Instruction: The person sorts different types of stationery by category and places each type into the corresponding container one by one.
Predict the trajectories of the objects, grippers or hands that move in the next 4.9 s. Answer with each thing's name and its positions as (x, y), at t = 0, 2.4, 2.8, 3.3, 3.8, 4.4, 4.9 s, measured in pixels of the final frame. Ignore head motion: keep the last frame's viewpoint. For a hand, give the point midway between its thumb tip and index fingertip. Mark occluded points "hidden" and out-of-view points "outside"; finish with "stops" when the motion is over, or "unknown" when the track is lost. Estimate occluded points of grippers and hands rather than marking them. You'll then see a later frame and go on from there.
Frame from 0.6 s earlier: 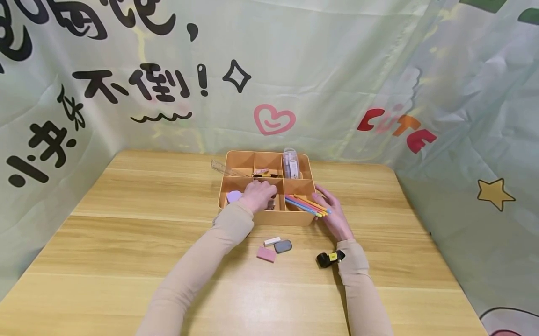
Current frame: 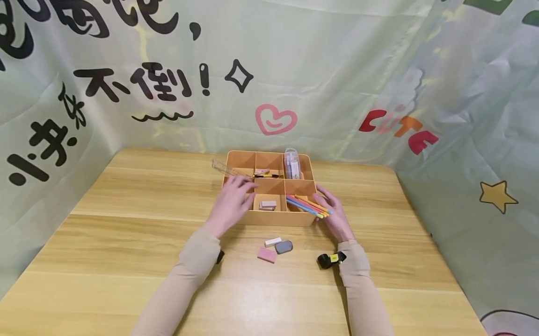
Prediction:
left hand: (260, 190) (229, 183) unknown

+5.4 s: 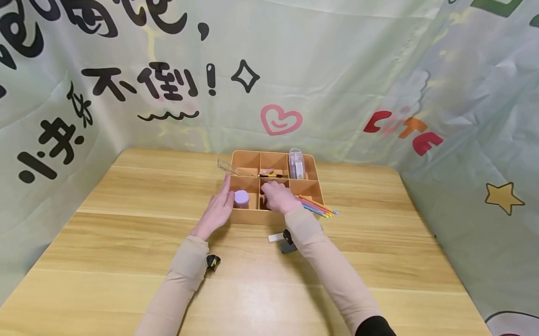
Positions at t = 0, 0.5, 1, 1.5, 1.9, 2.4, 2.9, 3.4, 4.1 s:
small white eraser: (275, 237) (275, 237) (275, 237) (276, 237) (275, 237) (274, 238) (273, 238) (272, 237) (269, 228)
right hand: (270, 199) (276, 205) (281, 235) (277, 240) (277, 242) (274, 242) (274, 241) (274, 241) (271, 229)

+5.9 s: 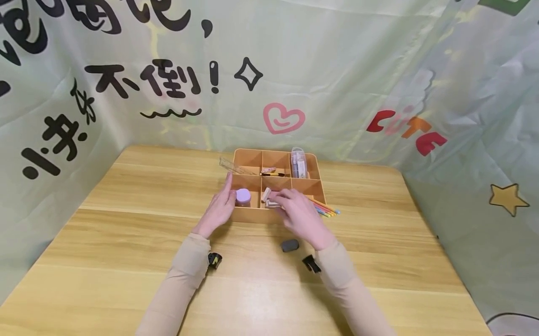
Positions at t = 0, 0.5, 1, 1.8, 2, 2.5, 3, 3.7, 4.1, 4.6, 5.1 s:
dark gray eraser: (290, 245) (290, 245) (289, 246) (288, 245) (288, 245) (288, 245) (286, 240) (281, 214) (277, 189) (274, 189) (269, 195)
right hand: (276, 205) (290, 237) (291, 245) (291, 250) (292, 250) (292, 250) (287, 244) (282, 218) (279, 192) stops

